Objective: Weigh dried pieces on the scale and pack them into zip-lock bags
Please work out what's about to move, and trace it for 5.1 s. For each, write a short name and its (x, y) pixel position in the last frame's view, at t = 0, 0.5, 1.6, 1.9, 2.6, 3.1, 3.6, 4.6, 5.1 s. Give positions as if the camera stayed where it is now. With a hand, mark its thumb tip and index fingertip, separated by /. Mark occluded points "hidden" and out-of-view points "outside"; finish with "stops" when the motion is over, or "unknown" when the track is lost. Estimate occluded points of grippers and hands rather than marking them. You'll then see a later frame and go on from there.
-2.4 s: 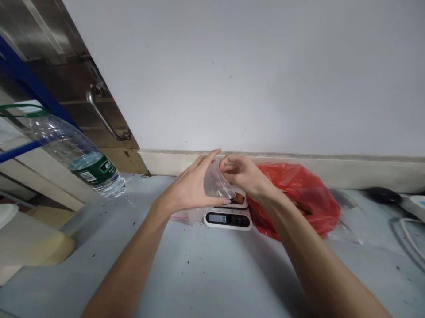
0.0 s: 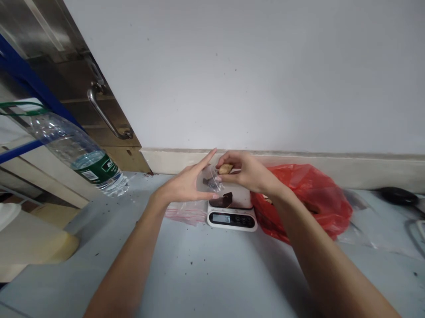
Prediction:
clear zip-lock bag: (208, 180) (207, 172) (200, 177) (206, 189) (230, 189) (247, 189) (228, 206) (237, 189) (227, 193)
tan and brown dried pieces: (225, 169) (221, 163) hidden hidden (223, 203) (236, 206) (212, 228) (221, 203) (210, 207)
dark dried piece: (226, 200) (226, 200) (226, 199) (230, 193) (217, 198) (242, 200) (224, 218) (233, 203) (223, 206)
left hand: (220, 197)/(214, 147) (220, 185)/(207, 137) (202, 189)/(209, 159) (208, 206)/(216, 176) (215, 170)/(219, 144) (223, 180)/(219, 178) (221, 181)/(205, 188) (223, 168)/(221, 166) (220, 171)/(214, 186)
right hand: (214, 179)/(215, 172) (214, 169)/(213, 145) (228, 192)/(226, 186) (234, 190)/(231, 188) (235, 165)/(239, 170) (244, 172)/(251, 181) (236, 182)/(249, 187) (227, 168)/(224, 175) (223, 172)/(222, 178)

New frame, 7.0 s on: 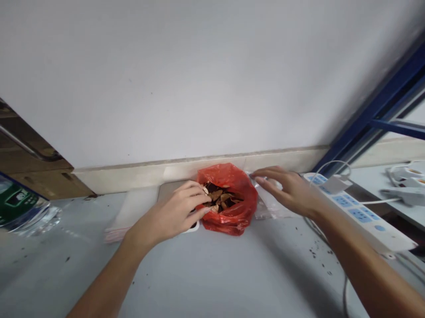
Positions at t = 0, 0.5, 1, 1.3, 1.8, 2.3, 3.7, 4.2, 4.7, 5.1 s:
bunch of brown dried peel pieces: hidden hidden hidden (225, 187) (227, 173) (182, 185) (178, 198) stops
small tan dried piece: hidden hidden hidden hidden hidden hidden hidden (177, 203) (183, 198) (182, 195)
left hand: (209, 207)/(213, 208) (183, 193)/(191, 196) (179, 197)/(189, 197) (175, 198)/(186, 195) (160, 201)/(170, 190) (153, 209)/(157, 205) (117, 229)/(140, 224) (116, 214)/(141, 202) (119, 214)/(144, 203) (125, 213)/(146, 204)
right hand: (254, 181)/(246, 180) (211, 210)/(207, 192) (218, 206)/(211, 196) (223, 198)/(214, 190) (208, 188)/(207, 182) (172, 195)/(168, 190) (226, 190)/(216, 191) (177, 193)/(173, 187) (181, 193)/(178, 188) (185, 188)/(181, 189)

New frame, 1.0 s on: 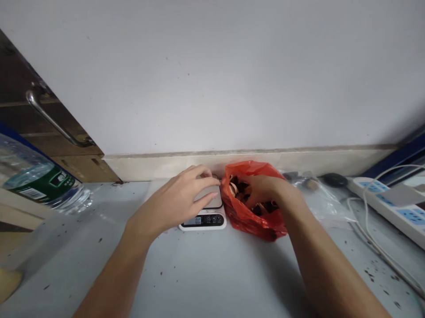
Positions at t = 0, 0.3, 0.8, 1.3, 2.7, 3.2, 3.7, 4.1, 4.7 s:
bunch of brown dried peel pieces: hidden (252, 184) (261, 169) (207, 178) (201, 192) stops
small tan dried piece: hidden hidden hidden hidden hidden (203, 197) (208, 192) (206, 189) (213, 175)
left hand: (212, 191)/(221, 193) (207, 193)/(217, 190) (191, 194)/(198, 183) (179, 201)/(182, 197) (145, 218)/(165, 214) (143, 202)/(166, 192) (146, 203)/(168, 193) (151, 202)/(170, 195) (158, 197)/(161, 201)
right hand: (247, 204)/(238, 193) (252, 196)/(241, 187) (243, 185)/(239, 177) (199, 188)/(195, 183) (256, 188)/(246, 188) (203, 186)/(199, 180) (206, 187)/(202, 181) (210, 182)/(206, 182) (215, 174)/(211, 171)

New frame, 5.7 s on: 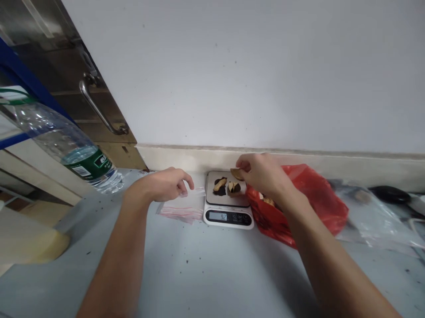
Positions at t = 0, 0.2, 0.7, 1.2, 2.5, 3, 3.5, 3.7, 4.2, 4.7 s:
clear zip-lock bag: hidden hidden (180, 203) (181, 205) (196, 180) (204, 183) (196, 178) (186, 177) (205, 182) (209, 173)
bunch of brown dried peel pieces: (226, 187) (226, 187) (222, 186) (225, 187) (226, 186) (224, 178) (222, 185) (221, 186) (218, 173) (203, 192)
small tan dried piece: (237, 174) (232, 183) hidden hidden hidden hidden hidden hidden hidden hidden
left hand: (167, 197)/(189, 194) (166, 197)/(189, 193) (177, 210)/(191, 202) (174, 205)/(190, 203) (206, 193)/(203, 173) (219, 198)/(220, 174) (211, 182)/(207, 160) (202, 180)/(196, 158) (217, 193)/(216, 180) (209, 167)/(217, 145)
right hand: (242, 172)/(236, 174) (236, 176)/(229, 174) (224, 187)/(209, 182) (228, 182)/(215, 179) (231, 188)/(225, 176) (227, 187)/(216, 173) (224, 172)/(219, 168) (225, 193)/(211, 183) (222, 181)/(211, 175) (221, 170)/(225, 171)

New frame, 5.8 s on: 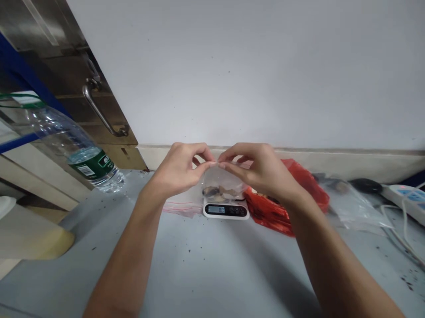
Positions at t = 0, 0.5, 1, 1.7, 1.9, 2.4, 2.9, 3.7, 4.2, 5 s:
clear zip-lock bag: (221, 183) (221, 183) (209, 172) (363, 153) (356, 194) stops
bunch of brown dried peel pieces: (218, 192) (218, 197) (202, 186) (334, 143) (349, 174) (350, 177) stops
bunch of brown dried peel pieces: hidden hidden hidden hidden hidden hidden hidden (297, 176) (240, 162) (225, 178)
left hand: (215, 161)/(215, 168) (215, 163)/(212, 169) (191, 152)/(185, 156) (290, 180)/(286, 189) (282, 191)/(278, 199) (257, 207)/(261, 217) (261, 210)/(260, 218) (246, 186)/(252, 184) (194, 187)/(192, 177) (182, 199)/(185, 200)
right hand: (218, 163)/(218, 169) (226, 165)/(222, 168) (263, 162)/(259, 166) (367, 163)/(339, 148) (345, 205)/(331, 190) (291, 205)/(279, 199) (297, 211)/(268, 194) (294, 189)/(282, 184) (233, 171)/(225, 165) (229, 165)/(227, 161)

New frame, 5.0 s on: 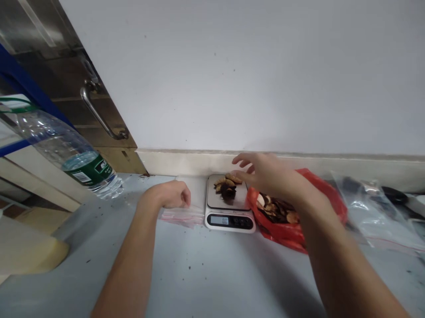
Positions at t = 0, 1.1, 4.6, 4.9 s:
clear zip-lock bag: (184, 206) (206, 179) (192, 191) (197, 192)
left hand: (182, 209)/(186, 209) (211, 195)/(209, 155) (197, 203)/(197, 176) (203, 205)/(203, 181)
right hand: (233, 173)/(231, 168) (220, 164)/(227, 173) (226, 192)/(218, 183) (232, 190)/(223, 183)

